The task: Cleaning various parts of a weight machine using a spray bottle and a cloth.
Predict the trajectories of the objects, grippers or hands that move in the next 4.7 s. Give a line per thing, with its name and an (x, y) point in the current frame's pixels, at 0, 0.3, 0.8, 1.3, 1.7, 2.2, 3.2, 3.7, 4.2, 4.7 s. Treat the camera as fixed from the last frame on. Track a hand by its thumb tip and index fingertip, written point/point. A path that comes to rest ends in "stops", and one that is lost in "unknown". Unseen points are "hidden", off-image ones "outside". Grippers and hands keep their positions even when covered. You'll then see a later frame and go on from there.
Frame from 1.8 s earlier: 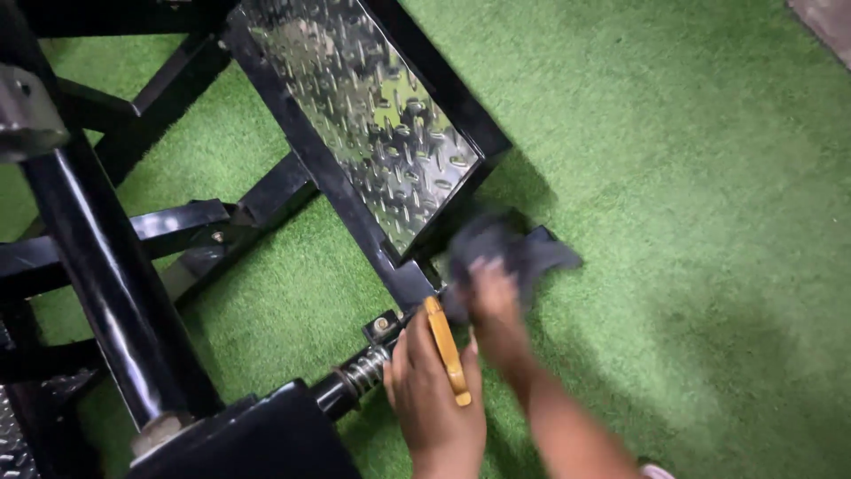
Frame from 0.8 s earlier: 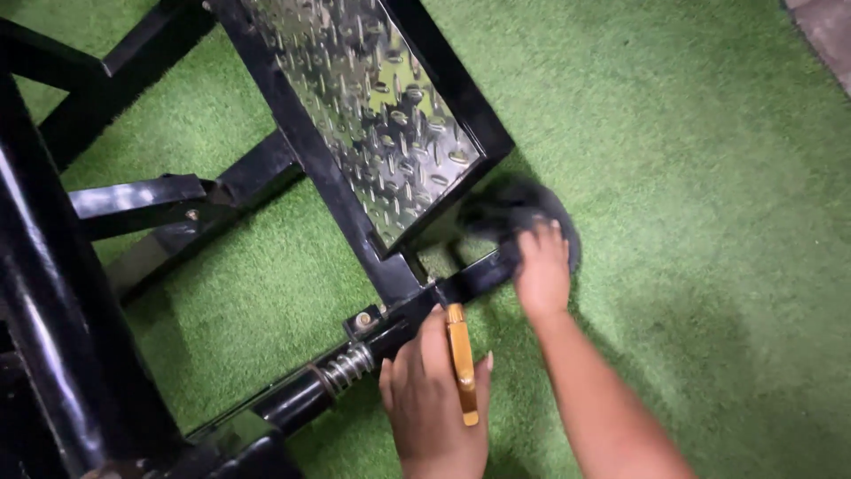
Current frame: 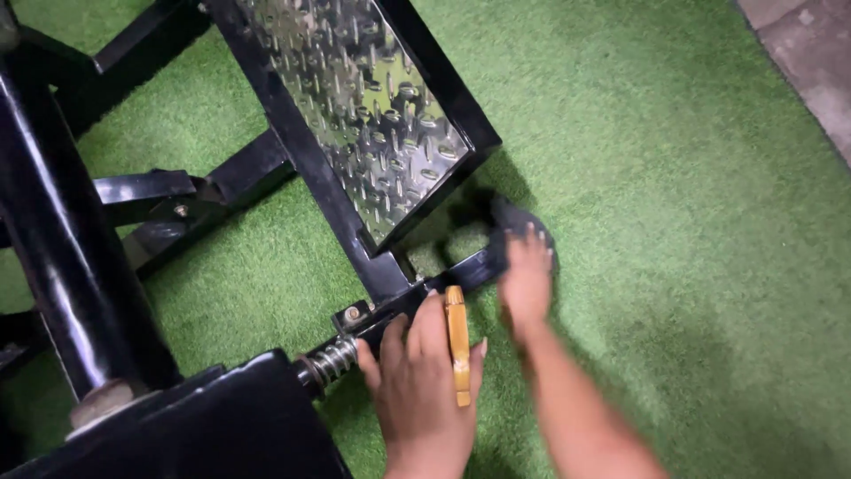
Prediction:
amber spray bottle with gold trigger: (457, 349) (460, 352) (460, 355) (455, 349) (450, 342) outside hidden hidden hidden hidden
dark gray cloth: (521, 232) (489, 252) (507, 223) (492, 295) (474, 309) (597, 417) hidden hidden hidden hidden
left hand: (481, 349)/(432, 291) (479, 351)/(431, 291) (481, 353)/(436, 289) (473, 342)/(430, 289) (472, 338)/(424, 290) outside/(465, 447) unknown
right hand: (505, 271)/(498, 237) (447, 305)/(442, 277) (517, 239)/(533, 217) (487, 288)/(510, 271) (479, 314)/(482, 303) (642, 393)/(590, 380) unknown

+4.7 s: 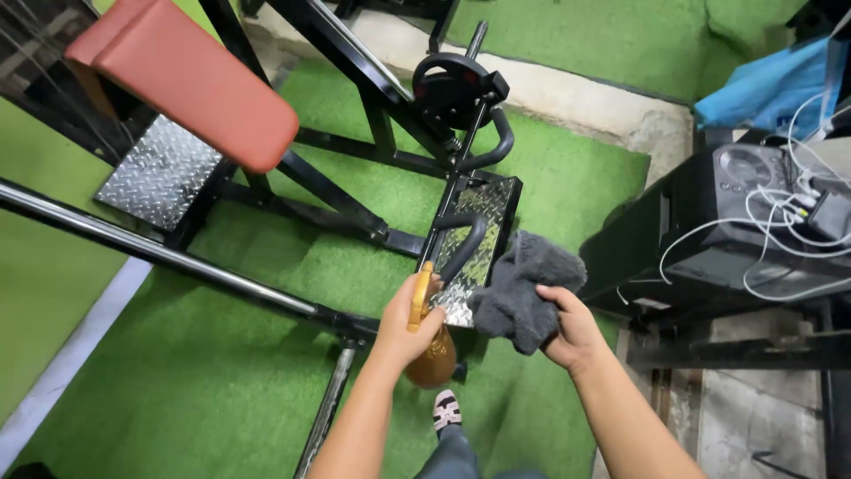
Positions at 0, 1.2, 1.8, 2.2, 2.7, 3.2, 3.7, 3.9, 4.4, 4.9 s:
amber spray bottle with gold trigger: (427, 341) (472, 282) (474, 267) (499, 274) (479, 278) (451, 302) (471, 291) (479, 287) (469, 294) (448, 286)
dark gray cloth: (527, 293) (474, 219) (505, 183) (533, 176) (476, 223) (459, 253) (479, 243) (484, 236) (478, 231) (442, 241)
left hand: (442, 310)/(433, 275) (483, 260)/(459, 252) (482, 264)/(467, 257) (506, 272)/(495, 268) (483, 272)/(461, 256) (448, 291)/(431, 282) (470, 281)/(452, 270) (480, 276)/(461, 265) (471, 283)/(452, 273) (452, 279)/(433, 268)
right hand: (543, 287)/(522, 281) (486, 197)/(462, 209) (528, 173)/(509, 163) (551, 179)/(542, 160) (499, 246)/(478, 229) (446, 302)/(428, 294) (495, 252)/(472, 249) (512, 245)/(487, 235) (486, 231)/(466, 217) (450, 232)/(438, 223)

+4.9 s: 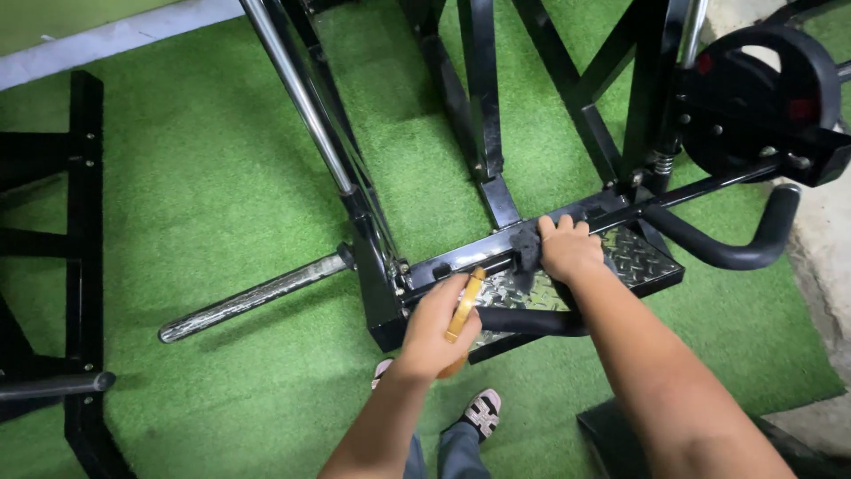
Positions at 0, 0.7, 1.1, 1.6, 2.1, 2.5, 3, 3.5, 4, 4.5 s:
amber spray bottle with gold trigger: (461, 317) (411, 277) (419, 269) (415, 256) (437, 266) (461, 263) (447, 264) (451, 262) (553, 212) (588, 209)
dark gray cloth: (529, 250) (592, 221) (477, 267) (616, 210) (606, 230) (574, 275) (526, 297) (551, 291) (613, 232) (583, 231)
left hand: (475, 314)/(472, 280) (426, 259)/(421, 233) (433, 253)/(425, 224) (431, 243)/(425, 210) (456, 257)/(462, 223) (480, 255)/(485, 220) (464, 250)/(468, 219) (473, 253)/(478, 220) (572, 203)/(575, 168) (607, 196)/(600, 161)
right hand: (546, 251)/(547, 228) (581, 259)/(571, 238) (456, 299)/(442, 272) (572, 234)/(579, 212) (621, 244)/(631, 247) (566, 305)/(593, 317) (535, 311)/(542, 300) (601, 271)/(600, 279) (646, 187)/(666, 176) (529, 242)/(530, 226)

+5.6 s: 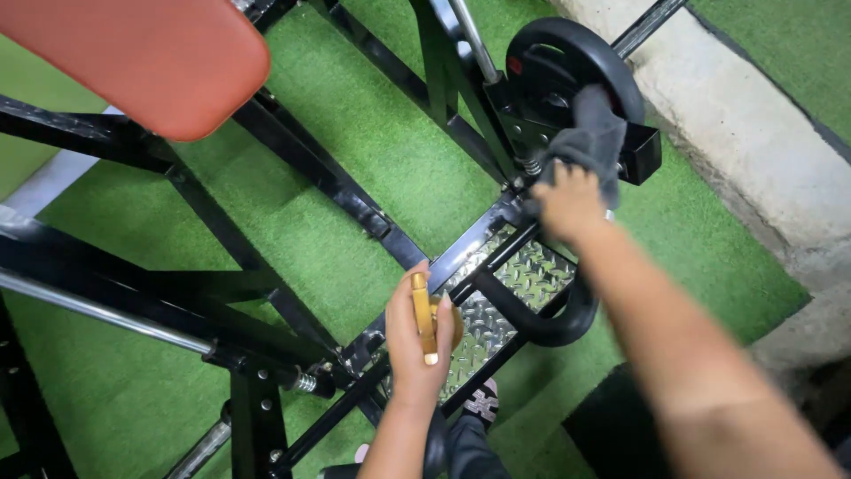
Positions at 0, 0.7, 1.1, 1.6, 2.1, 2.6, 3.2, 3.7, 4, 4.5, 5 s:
amber spray bottle with gold trigger: (429, 321) (446, 314) (454, 312) (435, 306) (437, 306) (432, 324) (427, 311) (441, 315) (441, 311) (456, 305) (463, 303)
dark gray cloth: (585, 149) (571, 195) (569, 204) (503, 257) (521, 283) (535, 255) (568, 267) (573, 267) (589, 239) (582, 197) (554, 248)
left hand: (443, 301)/(423, 274) (456, 298)/(440, 265) (463, 297)/(453, 263) (439, 289)/(430, 259) (445, 292)/(436, 260) (447, 310)/(432, 271) (440, 299)/(427, 261) (457, 304)/(447, 267) (459, 298)/(449, 263) (474, 289)/(458, 253) (478, 285)/(465, 255)
right hand: (550, 208)/(537, 193) (530, 235)/(533, 209) (523, 242)/(518, 219) (493, 322)/(471, 298) (532, 358)/(503, 326) (472, 256)/(470, 248) (561, 327)/(549, 308) (539, 292)/(564, 253) (561, 245)/(584, 213) (566, 199)/(571, 186) (588, 207)/(571, 215)

